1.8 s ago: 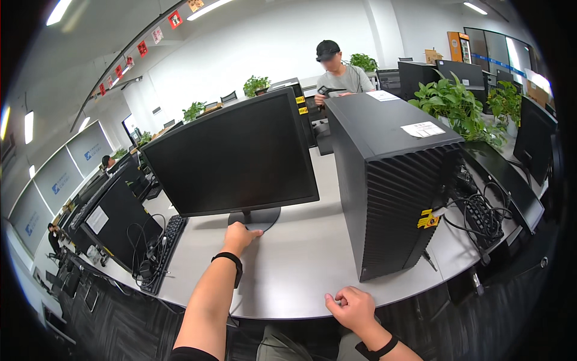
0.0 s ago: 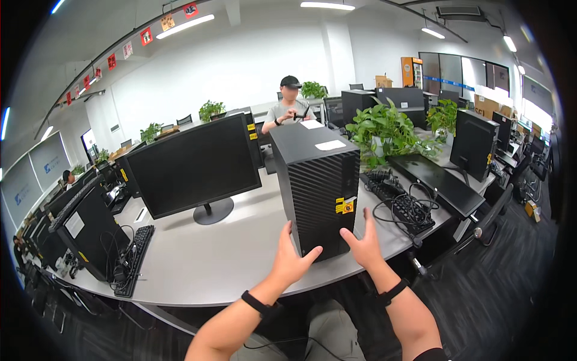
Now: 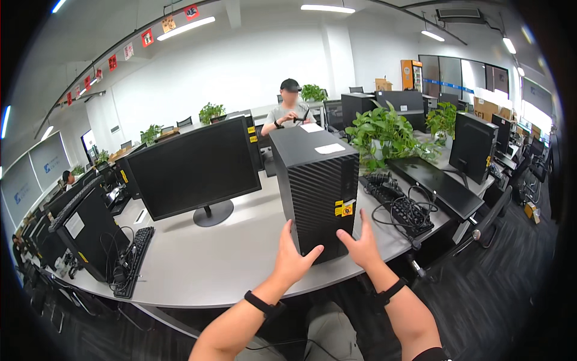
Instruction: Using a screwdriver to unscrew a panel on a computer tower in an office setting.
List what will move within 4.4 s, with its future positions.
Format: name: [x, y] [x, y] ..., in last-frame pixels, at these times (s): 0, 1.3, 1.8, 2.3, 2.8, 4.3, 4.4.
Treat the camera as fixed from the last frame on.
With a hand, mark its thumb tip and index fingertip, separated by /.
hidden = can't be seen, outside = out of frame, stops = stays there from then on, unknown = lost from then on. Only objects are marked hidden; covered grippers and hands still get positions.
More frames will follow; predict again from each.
black computer tower: [316, 192] [293, 191] [267, 200] [251, 223] [251, 235] [293, 190] [296, 189]
left hand: [321, 248]/[288, 220] [255, 171]/[256, 162] [207, 192]/[211, 189] [189, 219]/[211, 227] [195, 241]/[216, 246] [254, 171]/[237, 172] [258, 168]/[240, 171]
right hand: [342, 232]/[366, 210] [302, 224]/[339, 187] [297, 235]/[321, 210] [277, 250]/[292, 223] [303, 239]/[317, 223] [349, 236]/[354, 216] [350, 239]/[355, 217]

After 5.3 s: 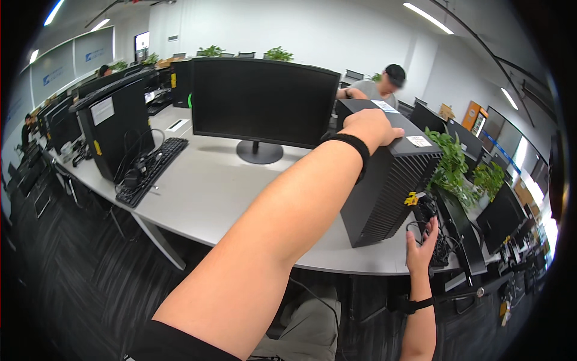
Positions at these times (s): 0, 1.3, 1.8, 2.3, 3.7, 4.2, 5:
black computer tower: [386, 176] hidden hidden [382, 178] [397, 190] [400, 209] [394, 201]

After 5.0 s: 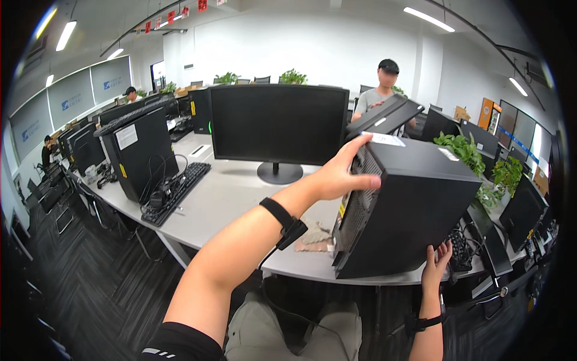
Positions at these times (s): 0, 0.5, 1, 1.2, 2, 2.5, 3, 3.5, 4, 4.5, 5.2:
black computer tower: [404, 206] [393, 204] [371, 197] [366, 198] [375, 190] [374, 194] [394, 191] [414, 202] [402, 213] [380, 211] [351, 196]
crumpled beige cloth: [314, 237] [321, 239] [326, 234] [330, 234] [350, 189] [367, 186] stops
left hand: [374, 180]/[366, 134] [316, 245]/[322, 226] [320, 230]/[323, 226] [324, 223]/[327, 221] [348, 194]/[346, 189] [365, 181]/[357, 175] [364, 140]/[369, 142] [401, 183]/[395, 144] [422, 196]/[397, 148] [402, 164]/[367, 143] [324, 135]/[309, 156]
right hand: [434, 247]/[447, 240] [419, 239]/[449, 207] [394, 203]/[417, 159] [393, 200]/[417, 159] [386, 204]/[428, 165] [384, 203]/[435, 165] [378, 208]/[417, 168] [371, 278]/[379, 268] [379, 274]/[359, 283] [368, 282]/[369, 286] [377, 271]/[391, 255]

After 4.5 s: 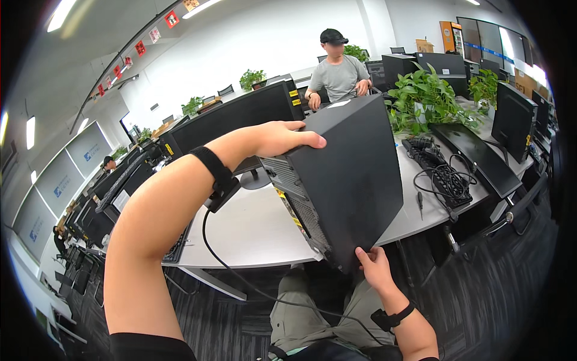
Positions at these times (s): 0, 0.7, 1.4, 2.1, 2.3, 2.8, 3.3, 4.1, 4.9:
black computer tower: [341, 182] [311, 181] [305, 197] [300, 206] [300, 206] [301, 208] [307, 211] [336, 199] [355, 188]
left hand: [322, 143]/[300, 130] [260, 140]/[263, 159] [239, 177]/[254, 193] [233, 202]/[254, 208] [234, 207]/[256, 211] [236, 210]/[259, 215] [238, 218]/[258, 222] [272, 210]/[292, 213] [284, 233]/[288, 235]
right hand: [359, 249]/[366, 251] [357, 237]/[370, 218] [359, 226]/[369, 206] [347, 226]/[362, 209] [345, 226]/[361, 209] [344, 226]/[360, 206] [360, 228]/[365, 204] [390, 189]/[390, 182] [430, 212]/[430, 211]

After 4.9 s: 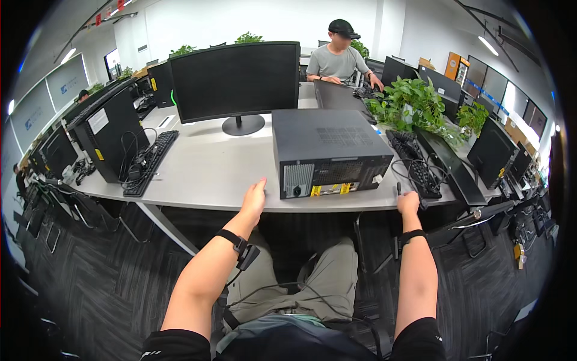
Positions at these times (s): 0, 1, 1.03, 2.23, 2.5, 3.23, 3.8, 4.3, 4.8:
black-handled screwdriver: [399, 190] [394, 224] [394, 228] [314, 194] [314, 188] [313, 185] [311, 188] [307, 190] [312, 191]
left hand: [264, 179]/[264, 185] [316, 115]/[327, 115] [310, 115]/[322, 115] [308, 188]/[319, 190] [310, 184]/[322, 187] [310, 182]/[324, 183] [306, 180]/[318, 181] [303, 183]/[317, 185] [306, 183]/[324, 184]
right hand: [401, 197]/[401, 197] [383, 220]/[381, 216] [385, 224]/[382, 220] [311, 207]/[316, 195] [313, 200]/[316, 189] [313, 196]/[312, 184] [309, 208]/[316, 203] [307, 206]/[308, 219] [312, 206]/[314, 215]

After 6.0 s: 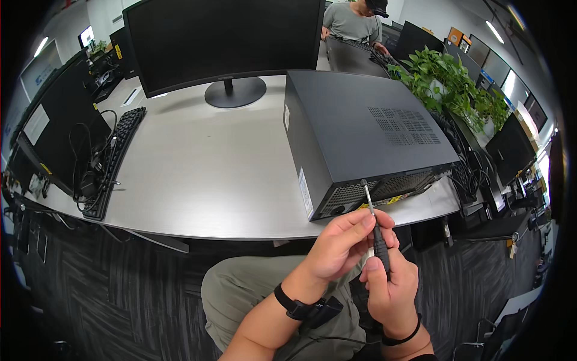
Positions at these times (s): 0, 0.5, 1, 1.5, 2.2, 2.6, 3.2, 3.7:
left hand: [367, 216]/[388, 223] [363, 216]/[382, 223] [365, 214]/[382, 223] [367, 218]/[386, 221] [372, 220]/[388, 223] [370, 222]/[382, 228] [368, 233]/[382, 233] [367, 236]/[380, 234]
right hand: [365, 262]/[372, 268] [359, 264]/[374, 268] [360, 264]/[371, 270] [381, 255]/[372, 268] [373, 276]/[387, 242] [378, 272]/[390, 256] [368, 273]/[388, 257] [362, 275]/[380, 263]

